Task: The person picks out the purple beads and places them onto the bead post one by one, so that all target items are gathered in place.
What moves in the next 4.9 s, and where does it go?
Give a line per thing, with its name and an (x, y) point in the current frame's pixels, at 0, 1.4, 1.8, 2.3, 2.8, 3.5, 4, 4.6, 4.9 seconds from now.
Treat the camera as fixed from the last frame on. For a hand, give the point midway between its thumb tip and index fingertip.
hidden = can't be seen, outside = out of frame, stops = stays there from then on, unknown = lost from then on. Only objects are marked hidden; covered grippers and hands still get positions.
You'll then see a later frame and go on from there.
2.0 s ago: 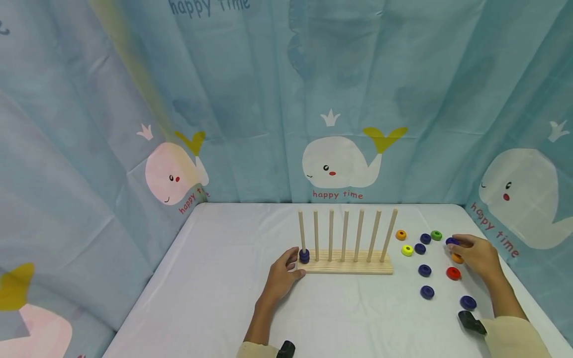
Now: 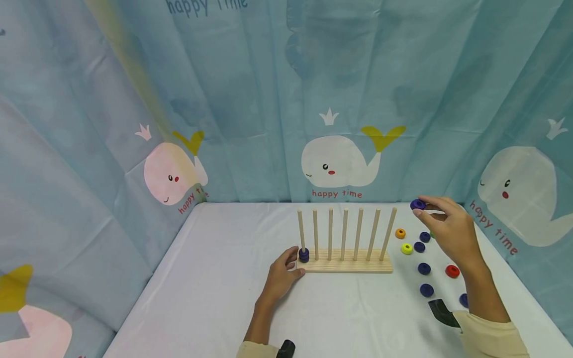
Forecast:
purple bead: (418, 205) (386, 198) (374, 200) (357, 203) (344, 204) (331, 206) (320, 209) (309, 210) (304, 211)
right hand: (415, 206) (384, 199) (371, 202) (354, 205) (340, 206) (326, 208) (315, 210) (303, 212) (298, 212)

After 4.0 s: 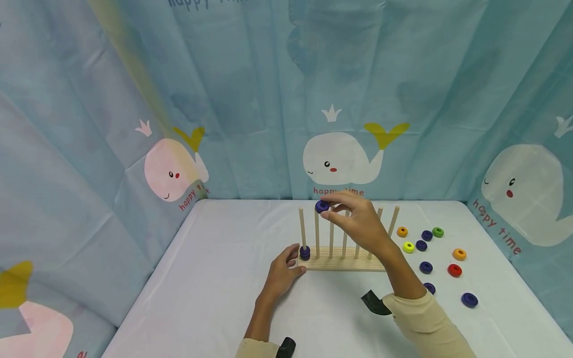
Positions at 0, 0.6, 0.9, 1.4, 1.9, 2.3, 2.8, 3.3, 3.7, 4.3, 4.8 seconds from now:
purple bead: (321, 207) (310, 208) (305, 209) (303, 206) (304, 246) stops
right hand: (316, 208) (304, 210) (299, 210) (296, 209) (298, 209) (310, 207) (344, 208) (379, 216) (400, 227) (425, 232) (435, 241)

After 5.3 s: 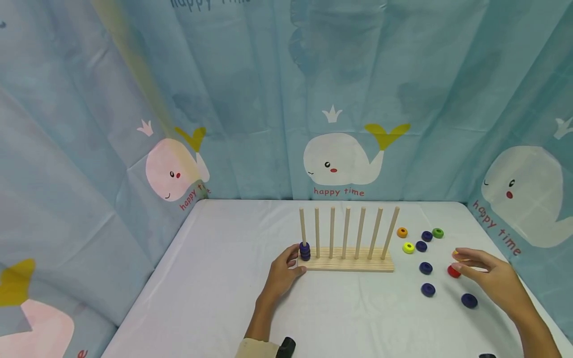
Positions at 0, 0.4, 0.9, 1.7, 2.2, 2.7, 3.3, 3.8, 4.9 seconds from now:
purple bead: (469, 300) (469, 300) (469, 300) (467, 298) (467, 285) (460, 266) (445, 249) (435, 231) (402, 206)
right hand: (454, 258) (461, 275) (461, 293) (464, 302) (463, 290) (457, 267) (442, 250) (431, 231) (399, 208)

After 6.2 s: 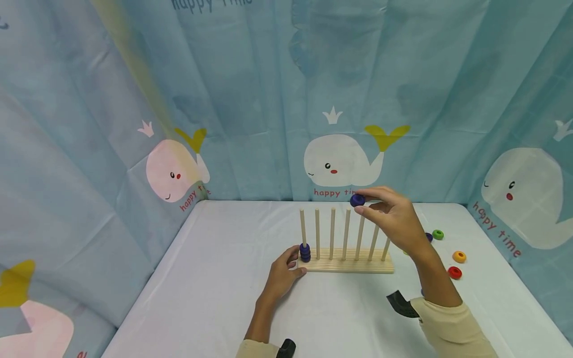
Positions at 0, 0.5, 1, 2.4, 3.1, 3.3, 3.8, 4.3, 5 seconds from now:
purple bead: (357, 200) (339, 201) (325, 204) (305, 209) (303, 207) (302, 210) (304, 242) stops
right hand: (353, 203) (334, 204) (319, 205) (299, 210) (297, 208) (297, 209) (305, 208) (332, 206) (382, 203)

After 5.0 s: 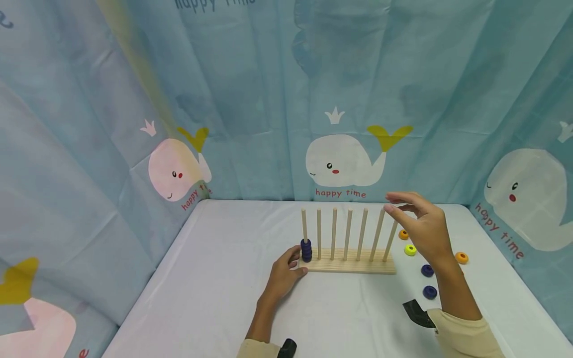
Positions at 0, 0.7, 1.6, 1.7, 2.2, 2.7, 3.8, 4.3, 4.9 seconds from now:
right hand: (384, 203) (413, 210) (429, 212) (429, 213) (431, 218) (430, 225) (428, 234) (430, 239) (429, 244)

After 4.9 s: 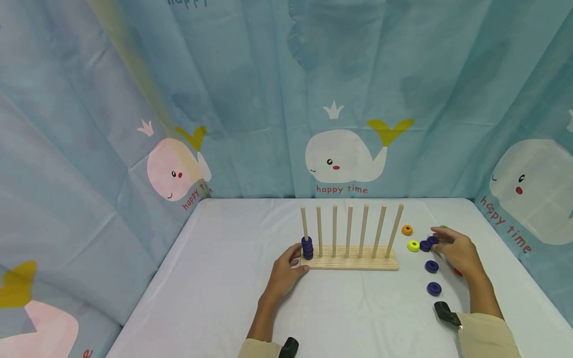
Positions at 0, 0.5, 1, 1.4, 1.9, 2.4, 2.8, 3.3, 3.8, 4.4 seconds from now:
purple bead: (432, 240) (433, 241) (433, 233) (433, 226) (431, 216) (427, 210) (421, 208) (415, 198) (402, 196) (384, 195)
right hand: (433, 240) (432, 243) (433, 233) (432, 224) (429, 214) (426, 208) (419, 206) (413, 198) (401, 197) (382, 196)

